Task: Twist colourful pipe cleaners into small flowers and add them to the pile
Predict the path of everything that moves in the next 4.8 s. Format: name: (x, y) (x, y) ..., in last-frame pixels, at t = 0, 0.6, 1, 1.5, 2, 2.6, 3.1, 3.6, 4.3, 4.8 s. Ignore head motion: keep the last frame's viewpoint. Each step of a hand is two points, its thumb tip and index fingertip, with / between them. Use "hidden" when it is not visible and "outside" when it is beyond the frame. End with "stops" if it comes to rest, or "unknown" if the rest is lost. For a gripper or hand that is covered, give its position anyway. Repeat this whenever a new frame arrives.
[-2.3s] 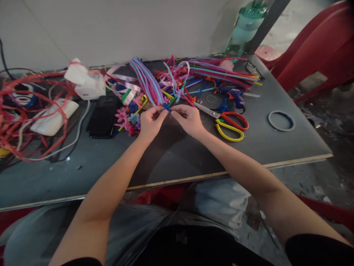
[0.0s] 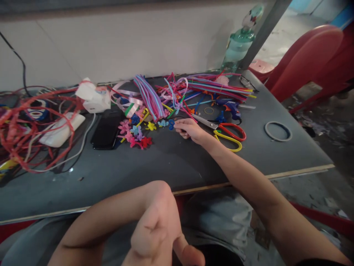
dark blue pipe cleaner flower: (171, 125) (172, 129) (171, 135) (170, 137) (169, 129) (169, 133) (170, 129) (168, 127) stops
right hand: (171, 125)/(176, 127) (170, 130)/(177, 131) (171, 136)/(176, 135) (170, 138)/(173, 138) (174, 132)/(170, 129) (169, 132)/(172, 136) (172, 130)/(170, 130) (168, 126)/(170, 130) (178, 118)/(176, 117) (172, 123)/(168, 124)

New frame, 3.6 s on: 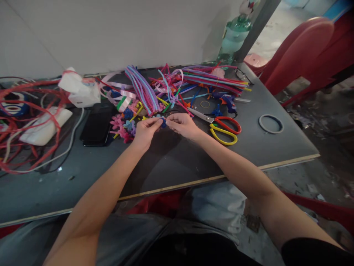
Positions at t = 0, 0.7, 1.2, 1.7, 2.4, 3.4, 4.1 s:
dark blue pipe cleaner flower: (164, 122) (163, 119) (165, 119) (164, 116) (164, 117) (170, 131) (167, 133)
left hand: (165, 119)/(164, 120) (166, 119)/(162, 122) (166, 120)/(163, 119) (168, 121)/(162, 120) (165, 121)/(162, 121) (162, 124)/(167, 124) (164, 129)/(166, 131)
right hand: (164, 121)/(166, 125) (173, 112)/(172, 111) (168, 118)/(163, 119) (163, 120)/(161, 124) (163, 121)/(166, 122) (167, 131)/(174, 130) (166, 131)/(168, 133)

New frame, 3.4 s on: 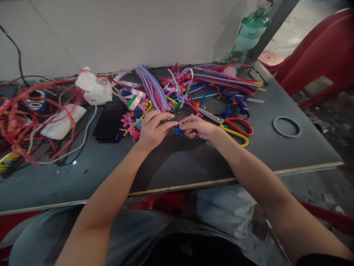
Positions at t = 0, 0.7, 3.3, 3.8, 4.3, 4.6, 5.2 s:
dark blue pipe cleaner flower: (179, 130) (176, 132) (174, 119) (175, 117) (173, 117) stops
right hand: (176, 130)/(182, 130) (175, 130)/(177, 133) (175, 121)/(176, 122) (176, 117)/(177, 120) (171, 117)/(176, 121) (174, 118)/(176, 122) (184, 112)/(182, 111)

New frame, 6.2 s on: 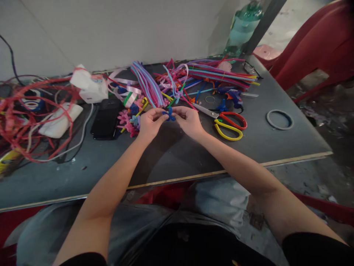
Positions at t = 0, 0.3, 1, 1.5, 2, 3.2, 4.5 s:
dark blue pipe cleaner flower: (170, 114) (170, 115) (167, 119) (171, 124) (166, 121) (165, 122) (168, 114)
left hand: (172, 116)/(166, 113) (171, 116)/(166, 114) (162, 114)/(170, 112) (169, 121)/(169, 121) (167, 117)/(165, 121) (168, 116)/(162, 122) (170, 114)/(167, 114)
right hand: (169, 115)/(165, 112) (172, 116)/(167, 117) (167, 120)/(170, 125) (170, 124)/(173, 128) (171, 118)/(170, 122) (171, 121)/(169, 126) (167, 117)/(167, 117)

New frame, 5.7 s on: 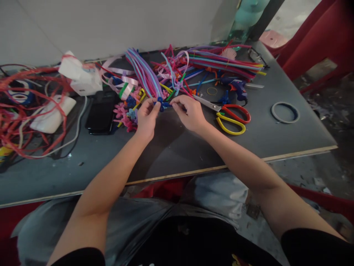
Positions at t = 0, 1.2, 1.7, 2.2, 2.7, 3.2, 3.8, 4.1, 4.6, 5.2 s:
dark blue pipe cleaner flower: (162, 104) (164, 102) (167, 94) (165, 96) (166, 98) (169, 100) (171, 101) (173, 101) (172, 102) (172, 105)
right hand: (171, 103)/(170, 107) (176, 99)/(171, 101) (179, 94)/(174, 96) (176, 98)/(171, 98) (179, 94)/(174, 96) (170, 106)/(169, 106) (171, 104)/(174, 108) (168, 103)/(176, 107) (172, 104)/(172, 106) (181, 99)/(177, 100)

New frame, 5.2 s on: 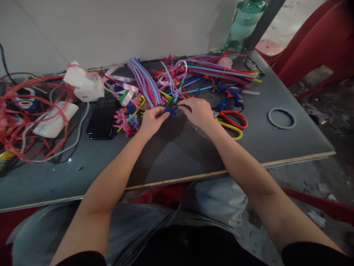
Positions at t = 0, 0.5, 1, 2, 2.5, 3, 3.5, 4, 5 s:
dark blue pipe cleaner flower: (170, 112) (172, 112) (172, 111) (169, 106) (172, 107) (173, 122) (175, 120) (174, 117) (173, 122)
left hand: (171, 113)/(169, 113) (174, 114)/(171, 111) (173, 111)/(169, 108) (173, 109)/(166, 109) (171, 109)/(169, 108) (169, 116)/(172, 115) (170, 120)/(172, 121) (171, 118)/(168, 121) (172, 122)/(169, 122)
right hand: (179, 106)/(176, 106) (174, 102)/(175, 107) (173, 106)/(169, 105) (167, 108)/(169, 112) (171, 105)/(173, 111) (172, 120)/(176, 123) (173, 124)/(174, 125) (174, 120)/(171, 120) (170, 126)/(173, 127)

